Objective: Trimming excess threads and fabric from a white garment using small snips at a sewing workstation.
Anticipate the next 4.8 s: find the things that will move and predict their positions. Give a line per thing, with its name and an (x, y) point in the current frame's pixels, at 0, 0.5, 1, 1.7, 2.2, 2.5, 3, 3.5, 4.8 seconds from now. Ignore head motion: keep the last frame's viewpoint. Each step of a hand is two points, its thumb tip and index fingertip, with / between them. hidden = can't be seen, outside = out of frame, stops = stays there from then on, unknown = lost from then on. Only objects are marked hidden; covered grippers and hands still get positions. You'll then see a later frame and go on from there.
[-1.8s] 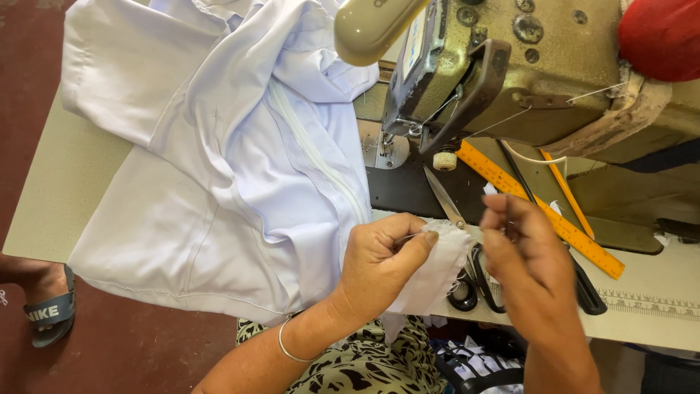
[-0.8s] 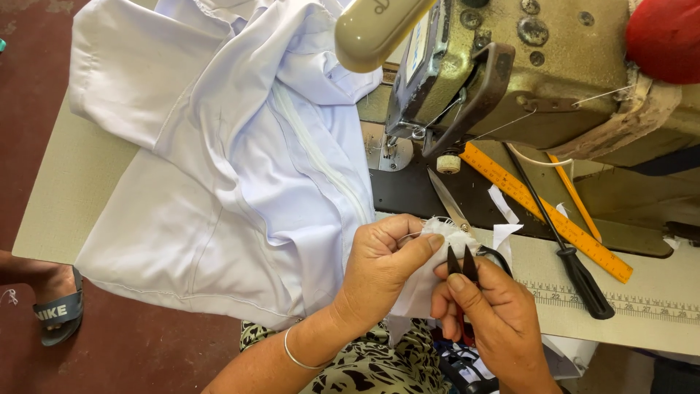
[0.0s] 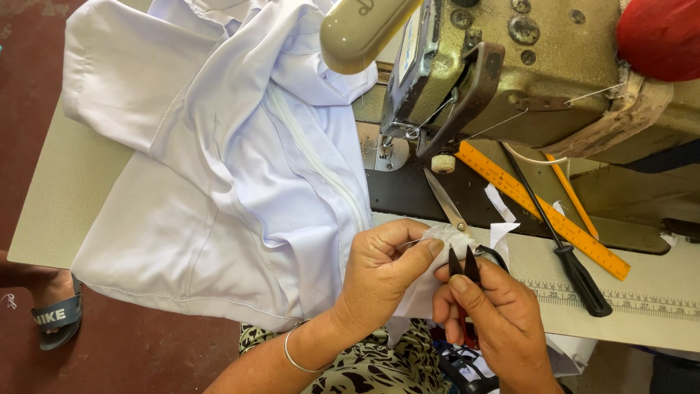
red-handled thread snips: (466, 282) (465, 282) (464, 283) (463, 285) (533, 307) (495, 279) (554, 266) (486, 281) (455, 288)
left hand: (437, 242)/(441, 249) (440, 248)/(446, 249) (444, 241)/(440, 272) (452, 252)/(442, 272) (437, 232)/(400, 259) (445, 240)/(426, 272) (441, 240)/(391, 258) (451, 251)/(414, 276) (423, 230)/(397, 267)
right hand: (458, 280)/(437, 275) (456, 281)/(437, 275) (458, 281)/(435, 276) (455, 278)/(435, 273) (488, 285)/(489, 275) (466, 253)/(466, 251) (529, 245)/(513, 261) (464, 257)/(464, 252) (448, 289)/(424, 274)

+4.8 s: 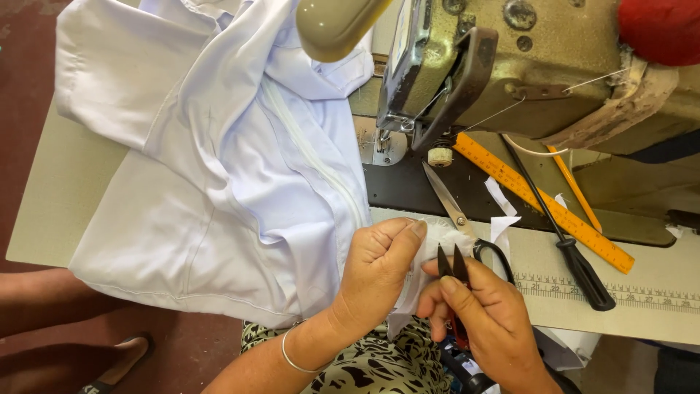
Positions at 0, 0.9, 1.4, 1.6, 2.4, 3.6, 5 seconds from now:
red-handled thread snips: (455, 282) (453, 278) (454, 278) (454, 278) (455, 271) (479, 274) (526, 239)
white fabric strip: (421, 269) (417, 270) (417, 270) (417, 276) (425, 280) (434, 287) (436, 268)
left hand: (421, 223)/(395, 261) (424, 225)/(401, 265) (426, 228)/(401, 267) (436, 236)/(429, 272) (440, 244)/(434, 277) (446, 242)/(467, 249) (428, 219)/(406, 258)
right hand: (447, 283)/(424, 269) (446, 276)/(425, 267) (449, 275)/(427, 269) (449, 275)/(426, 267) (448, 268)/(433, 282) (452, 253)/(456, 244) (437, 282)/(457, 258)

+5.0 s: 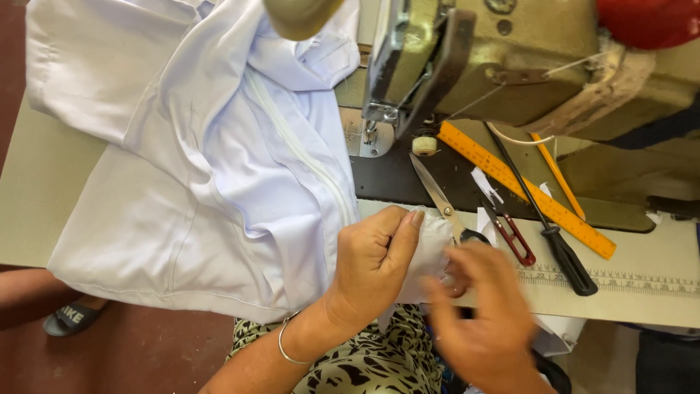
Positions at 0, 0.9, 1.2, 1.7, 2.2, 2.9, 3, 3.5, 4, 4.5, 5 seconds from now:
red-handled thread snips: (507, 230) (507, 230) (507, 230) (507, 230) (507, 230) (522, 227) (530, 266) (466, 280) stops
white fabric strip: (424, 263) (429, 293) (435, 278) (435, 277) (428, 283) (425, 276) (427, 276) (429, 288) (429, 295) (431, 301) (430, 302)
left hand: (416, 214)/(394, 253) (439, 248)/(436, 256) (429, 232)/(432, 247) (431, 242)/(431, 258) (433, 247)/(436, 254) (427, 246)/(425, 253) (428, 244)/(428, 252) (436, 252)/(437, 261) (439, 255)/(439, 265) (445, 260)/(442, 272) (451, 268)/(457, 283)
right hand: (426, 277)/(445, 253) (457, 251)/(449, 246) (463, 243)/(449, 243) (462, 246)/(450, 241) (454, 247)/(449, 240) (513, 233)/(517, 224) (536, 266)/(528, 259) (470, 293)/(463, 283) (466, 293)/(465, 270) (472, 280)/(456, 306) (475, 282)/(452, 304)

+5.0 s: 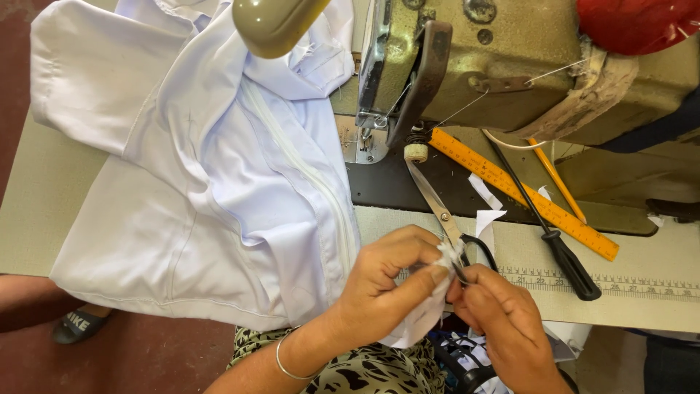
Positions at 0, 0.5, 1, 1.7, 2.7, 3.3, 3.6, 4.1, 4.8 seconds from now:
red-handled thread snips: (463, 276) (501, 270) (497, 260) (459, 296) (455, 291) (512, 272) (509, 261) (502, 261) (476, 255)
white fabric strip: (424, 304) (427, 295) (435, 300) (415, 308) (419, 307) (429, 300) (431, 293) (428, 287) (435, 284)
left hand: (445, 269)/(452, 285) (433, 267)/(440, 269) (445, 263)/(448, 274) (424, 261)/(426, 267) (429, 268)/(430, 272) (433, 276)/(435, 278) (420, 271)/(432, 276) (421, 263)/(416, 273) (420, 247)/(426, 259)
right hand: (472, 283)/(450, 306) (465, 269)/(465, 270) (463, 262)/(458, 260) (464, 288)/(424, 306) (459, 289)/(435, 315) (469, 296)/(460, 264) (474, 265)/(471, 260) (468, 269)/(457, 262) (446, 269)/(436, 246)

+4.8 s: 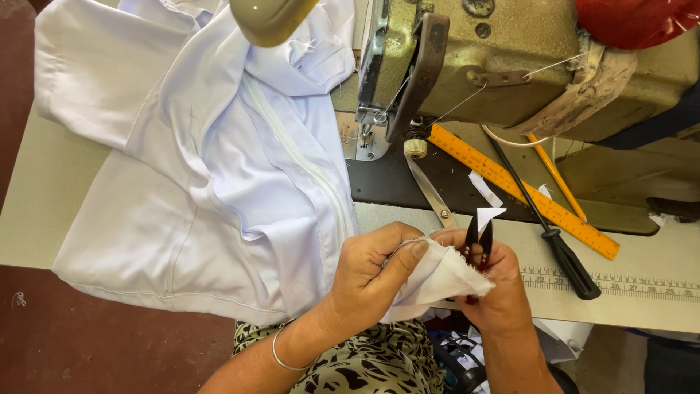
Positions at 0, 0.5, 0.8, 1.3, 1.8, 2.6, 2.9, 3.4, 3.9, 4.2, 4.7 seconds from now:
red-handled thread snips: (477, 252) (480, 263) (475, 262) (476, 259) (434, 270) (408, 228) (444, 244) (460, 248) (479, 242) (509, 231) (436, 280)
white fabric strip: (435, 280) (435, 277) (426, 279) (420, 259) (380, 247) (363, 235) (352, 239) (341, 254) (389, 262) (392, 257) (391, 264)
left hand: (421, 243)/(426, 255) (429, 272)/(427, 231) (423, 245)/(419, 258) (424, 274)/(424, 254) (372, 185)/(382, 165) (409, 293)/(411, 265) (359, 230)/(363, 253) (415, 373)/(404, 369) (411, 257)/(410, 255) (409, 241)/(383, 258) (409, 241)/(392, 255)
right hand: (447, 266)/(437, 243) (442, 283)/(450, 249) (445, 273)/(448, 254) (444, 266)/(449, 244) (393, 286)/(421, 292) (368, 245)/(377, 220) (431, 274)/(416, 243) (429, 253)/(433, 252) (434, 252)/(440, 230) (482, 241)/(465, 210) (429, 279)/(407, 283)

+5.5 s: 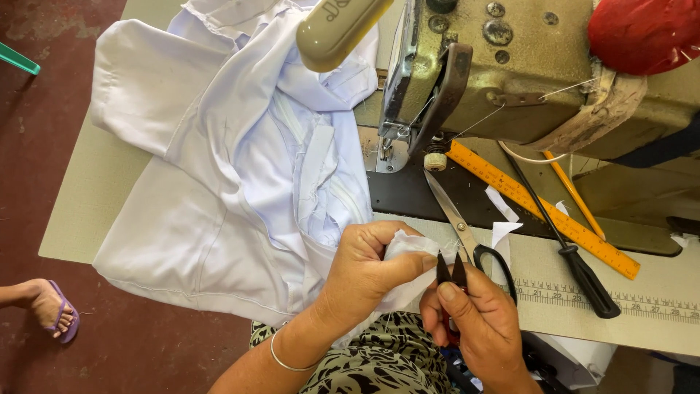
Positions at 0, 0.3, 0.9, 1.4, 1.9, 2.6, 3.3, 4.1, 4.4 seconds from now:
red-handled thread snips: (452, 287) (452, 288) (453, 291) (453, 291) (454, 291) (451, 286) (489, 279) (490, 289) (498, 276)
white fabric strip: (409, 274) (409, 275) (410, 273) (414, 277) (414, 277) (411, 278) (424, 273) (354, 248) (430, 291)
left hand: (432, 257)/(423, 265) (424, 240)/(422, 261) (421, 239)/(415, 261) (425, 244)/(422, 263) (425, 245)/(425, 263) (432, 269)/(430, 271) (437, 250)/(423, 222) (443, 272)/(443, 272) (447, 269)/(443, 279)
right hand: (443, 286)/(429, 295) (446, 288)/(424, 294) (446, 290)/(425, 290) (445, 292)/(423, 297) (446, 291)/(425, 297) (441, 291)/(431, 310) (453, 282)/(452, 262) (457, 283)/(457, 271) (467, 284)/(465, 270)

